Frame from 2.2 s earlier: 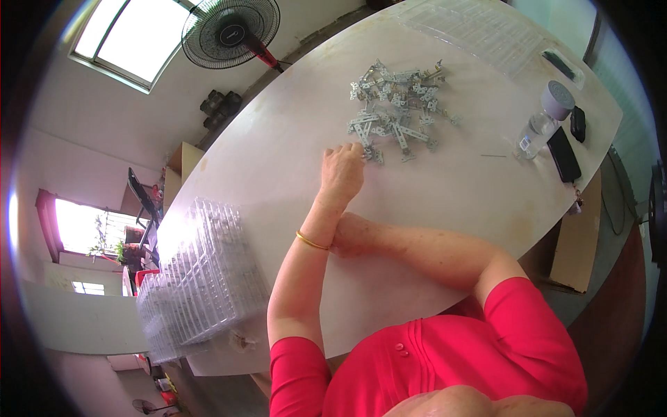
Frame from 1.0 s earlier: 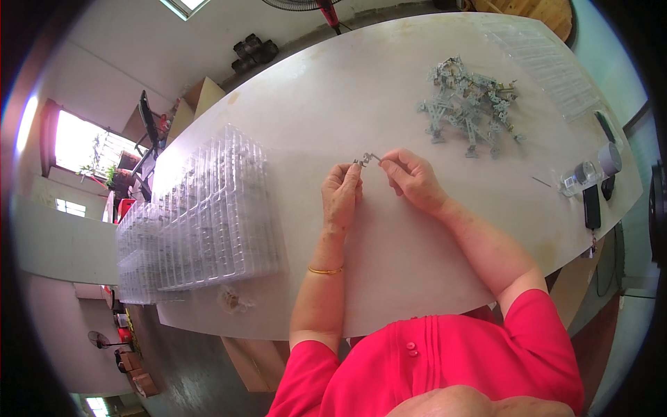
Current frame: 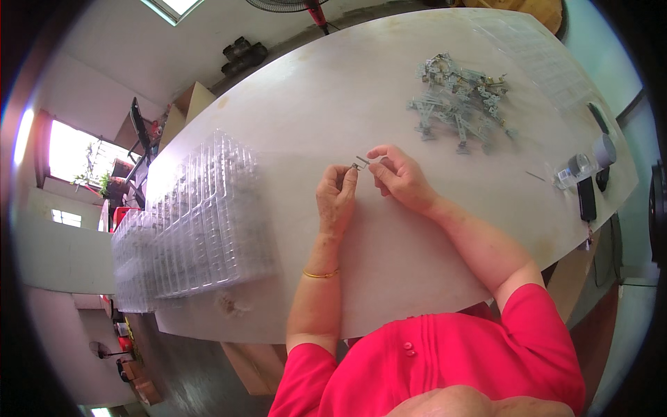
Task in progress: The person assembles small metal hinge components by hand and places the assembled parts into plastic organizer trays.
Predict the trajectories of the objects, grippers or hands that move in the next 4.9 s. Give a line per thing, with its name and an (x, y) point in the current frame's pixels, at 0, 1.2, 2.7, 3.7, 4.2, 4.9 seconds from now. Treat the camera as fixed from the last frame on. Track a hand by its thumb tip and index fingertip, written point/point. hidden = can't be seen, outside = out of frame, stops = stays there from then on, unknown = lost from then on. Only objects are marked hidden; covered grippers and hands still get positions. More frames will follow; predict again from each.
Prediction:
grey metal hinge bracket: (354, 168) (351, 164) (366, 174) (358, 160) (344, 171) (350, 173)
thin metal pin tool: (364, 161) (366, 160) (367, 167) (380, 144) (374, 153) (357, 166)
left hand: (353, 169)/(352, 173) (344, 168)/(349, 170) (356, 177)/(356, 180) (338, 168)/(353, 159) (334, 167)/(341, 154) (348, 170)/(353, 161)
right hand: (373, 165)/(370, 161) (372, 165)/(373, 169) (375, 168)/(366, 171) (385, 149)/(378, 151) (376, 157)/(373, 161) (365, 170)/(366, 175)

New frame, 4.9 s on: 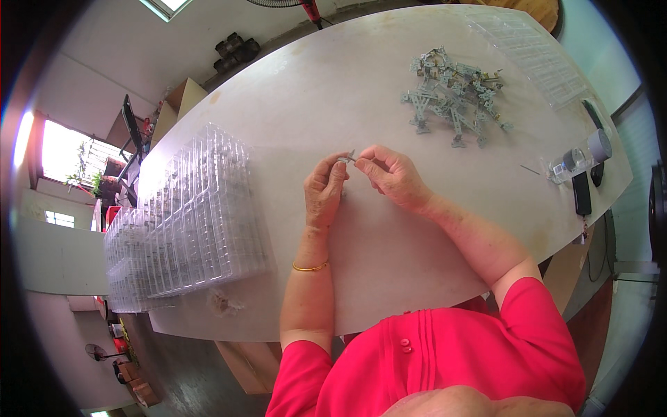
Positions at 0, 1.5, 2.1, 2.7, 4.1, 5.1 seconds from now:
grey metal hinge bracket: (344, 167) (342, 165) (341, 164) (357, 169) (368, 157) (352, 149)
thin metal pin tool: (351, 160) (356, 155) (356, 158) (354, 159) (370, 138) (358, 157)
left hand: (342, 163)/(347, 154) (336, 162)/(344, 159) (339, 164)/(342, 159) (357, 172)/(356, 167) (363, 175)/(362, 153) (358, 169)/(343, 142)
right hand: (360, 164)/(361, 168) (362, 162)/(362, 163) (363, 161)/(365, 160) (372, 160)/(362, 158) (380, 139)/(379, 142) (370, 162)/(374, 159)

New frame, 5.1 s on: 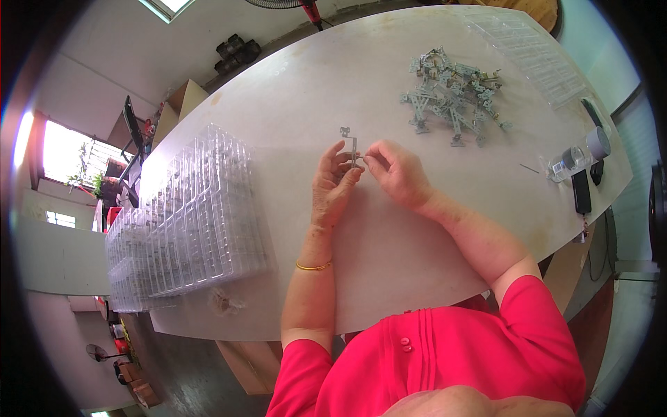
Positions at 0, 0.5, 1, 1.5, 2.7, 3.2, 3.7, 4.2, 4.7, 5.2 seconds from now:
grey metal hinge bracket: (352, 149) (354, 149) (367, 152) (380, 155) (204, 136) (177, 175) (179, 175) (184, 173) hidden hidden
thin metal pin tool: (359, 156) (357, 166) (370, 148) (383, 133) (390, 134) (385, 135) (382, 138) (381, 139) (370, 143) (352, 173)
left hand: (358, 169)/(343, 142) (360, 171)/(344, 143) (355, 172)/(357, 156) (374, 169)/(366, 155) (208, 155)/(206, 153) (177, 178)/(176, 184) (182, 179)/(180, 184) (184, 182)/(181, 184) (183, 175)/(178, 179) (373, 107)/(369, 108)
right hand: (370, 161)/(374, 158) (368, 167)/(370, 164) (377, 140)/(378, 141) (389, 134)/(390, 138) (395, 135)/(395, 139) (392, 137)/(392, 141) (390, 140)/(389, 144) (388, 140)/(388, 144) (377, 144)/(378, 148) (361, 171)/(365, 168)

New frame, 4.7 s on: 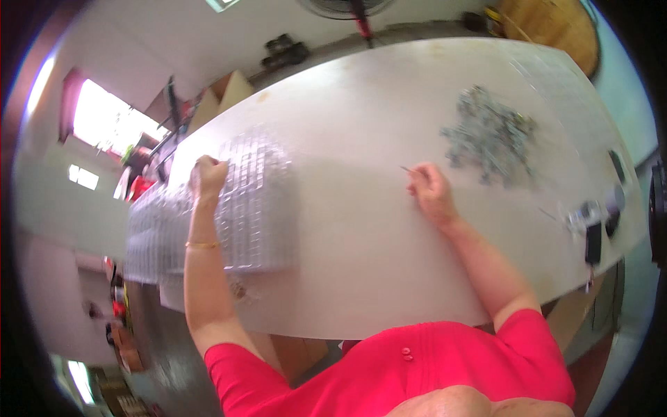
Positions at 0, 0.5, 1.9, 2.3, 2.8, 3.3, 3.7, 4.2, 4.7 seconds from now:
grey metal hinge bracket: hidden hidden (439, 156) (423, 155) (372, 149) (385, 184) (384, 184) (381, 185) (387, 188)
thin metal pin tool: (406, 169) (386, 194) hidden (378, 197) (387, 193) (405, 167) (404, 170) (401, 172) (399, 174)
left hand: (223, 165)/(218, 168) (415, 136)/(411, 137) (440, 144)/(432, 151) (424, 150)/(414, 155) (366, 151)/(371, 155) (381, 186)/(386, 189) (378, 186)/(385, 186) (373, 185)/(380, 184) (384, 189)/(388, 189)
right hand: (413, 171)/(413, 175) (394, 195)/(398, 192) (388, 195)/(388, 188) (385, 198)/(388, 195) (394, 196)/(394, 198) (413, 172)/(413, 175) (411, 173)/(413, 177) (409, 176)/(409, 175) (408, 178)/(404, 178)

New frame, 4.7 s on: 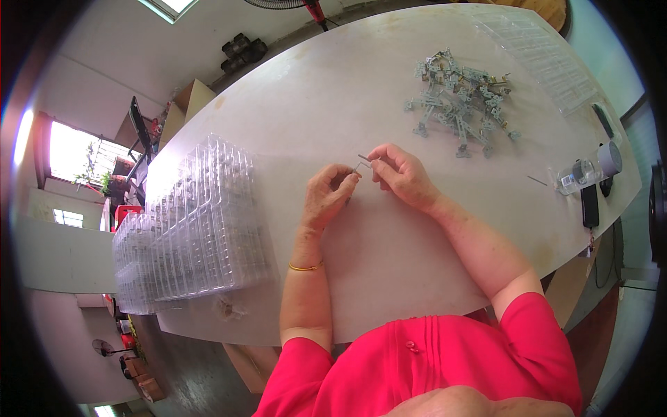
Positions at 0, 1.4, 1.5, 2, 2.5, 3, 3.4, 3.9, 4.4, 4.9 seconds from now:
grey metal hinge bracket: (354, 175) (343, 171) (343, 171) (353, 175) (361, 182) (354, 178) (352, 177) (352, 159) (338, 161) (348, 161)
thin metal pin tool: (365, 158) (364, 155) (365, 155) (360, 158) (368, 162) (376, 150) (371, 155) (375, 144) (364, 154) (360, 161)
left hand: (352, 177)/(356, 177) (338, 171)/(344, 171) (339, 171)/(344, 170) (348, 176)/(352, 177) (356, 184)/(360, 185) (348, 175)/(354, 180) (346, 169)/(355, 176) (341, 166)/(345, 151) (332, 161)/(340, 160) (339, 162)/(343, 163)
right hand: (375, 162)/(371, 162) (371, 161)/(373, 161) (371, 159)/(374, 161) (373, 162)/(367, 159) (375, 166)/(370, 170) (380, 155)/(376, 159) (375, 163)/(371, 164) (382, 148)/(375, 152) (372, 157)/(367, 162) (366, 164)/(364, 170)

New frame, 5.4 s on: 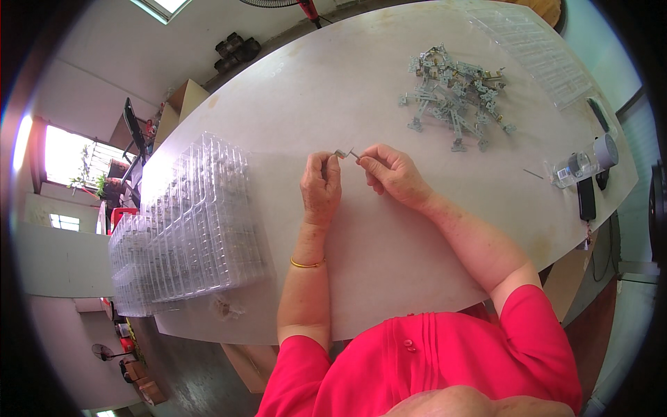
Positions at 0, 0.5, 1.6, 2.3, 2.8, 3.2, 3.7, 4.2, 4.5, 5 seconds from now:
grey metal hinge bracket: (340, 156) (349, 160) (342, 152) (355, 160) (358, 166) (356, 163) (367, 161) (351, 149) (355, 151) (359, 155)
thin metal pin tool: (355, 155) (359, 151) (359, 151) (358, 150) (363, 149) (363, 147) (372, 137) (363, 149) (363, 150) (373, 134)
left hand: (334, 158)/(332, 159) (346, 160)/(343, 163) (332, 155)/(334, 161) (346, 161)/(344, 162) (362, 168)/(355, 167) (356, 165)/(350, 163) (362, 174)/(364, 162) (353, 166)/(346, 149) (357, 169)/(349, 151) (347, 167)/(350, 157)
right hand: (362, 159)/(360, 165) (366, 157)/(363, 154) (364, 157)/(366, 159) (370, 154)/(366, 150) (370, 153)/(364, 157) (371, 150)/(365, 151) (379, 141)/(372, 142) (370, 154)/(372, 154) (371, 156)/(375, 156) (377, 142)/(375, 143)

